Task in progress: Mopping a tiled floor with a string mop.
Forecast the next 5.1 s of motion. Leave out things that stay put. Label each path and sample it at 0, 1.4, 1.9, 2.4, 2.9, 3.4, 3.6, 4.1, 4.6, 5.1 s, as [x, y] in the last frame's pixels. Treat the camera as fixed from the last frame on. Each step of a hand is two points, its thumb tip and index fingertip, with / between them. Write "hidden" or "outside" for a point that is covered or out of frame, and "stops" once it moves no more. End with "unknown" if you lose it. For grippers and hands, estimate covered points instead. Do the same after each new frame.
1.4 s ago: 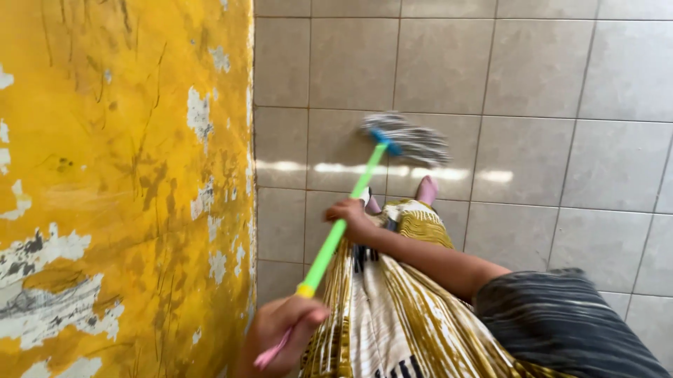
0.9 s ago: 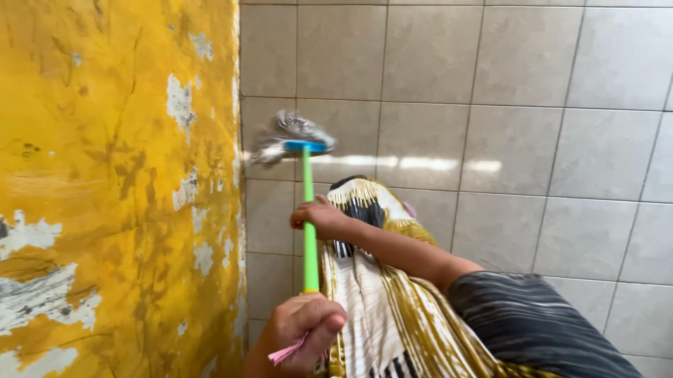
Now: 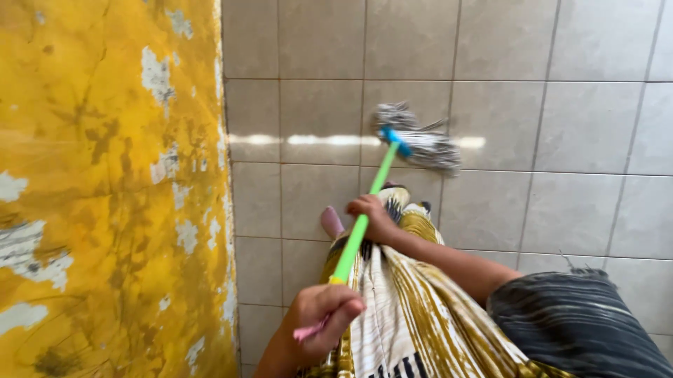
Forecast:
string mop with green handle: [380, 181] [348, 165] [287, 177] [319, 133] [458, 198] [341, 202] [359, 199] [499, 209] [373, 199] [388, 211]
left hand: [358, 305]/[356, 306] [316, 282]/[322, 283] [313, 307]/[305, 307] [316, 253]/[314, 254] [389, 252]/[385, 264] [313, 346]/[331, 338] [346, 356]/[373, 355] [448, 285]/[468, 293] [376, 330]/[391, 322] [399, 374]/[425, 355]
right hand: [354, 222]/[349, 212] [329, 204]/[324, 200] [301, 225]/[295, 228] [315, 169]/[315, 167] [420, 202]/[422, 201] [303, 228]/[304, 224] [325, 223]/[323, 215] [447, 207]/[450, 207] [333, 230]/[331, 228] [361, 244]/[359, 240]

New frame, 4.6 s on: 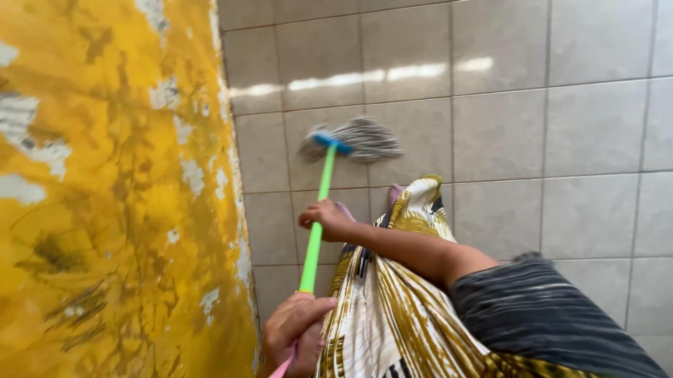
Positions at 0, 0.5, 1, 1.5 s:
string mop with green handle: [325, 187] [336, 196] [375, 169] [203, 184]
left hand: [319, 311]/[328, 300] [337, 349]/[355, 325] [293, 247]/[307, 244] [198, 275]/[212, 265]
right hand: [307, 225]/[305, 224] [333, 234]/[330, 230] [356, 185]/[354, 183] [213, 217]/[211, 212]

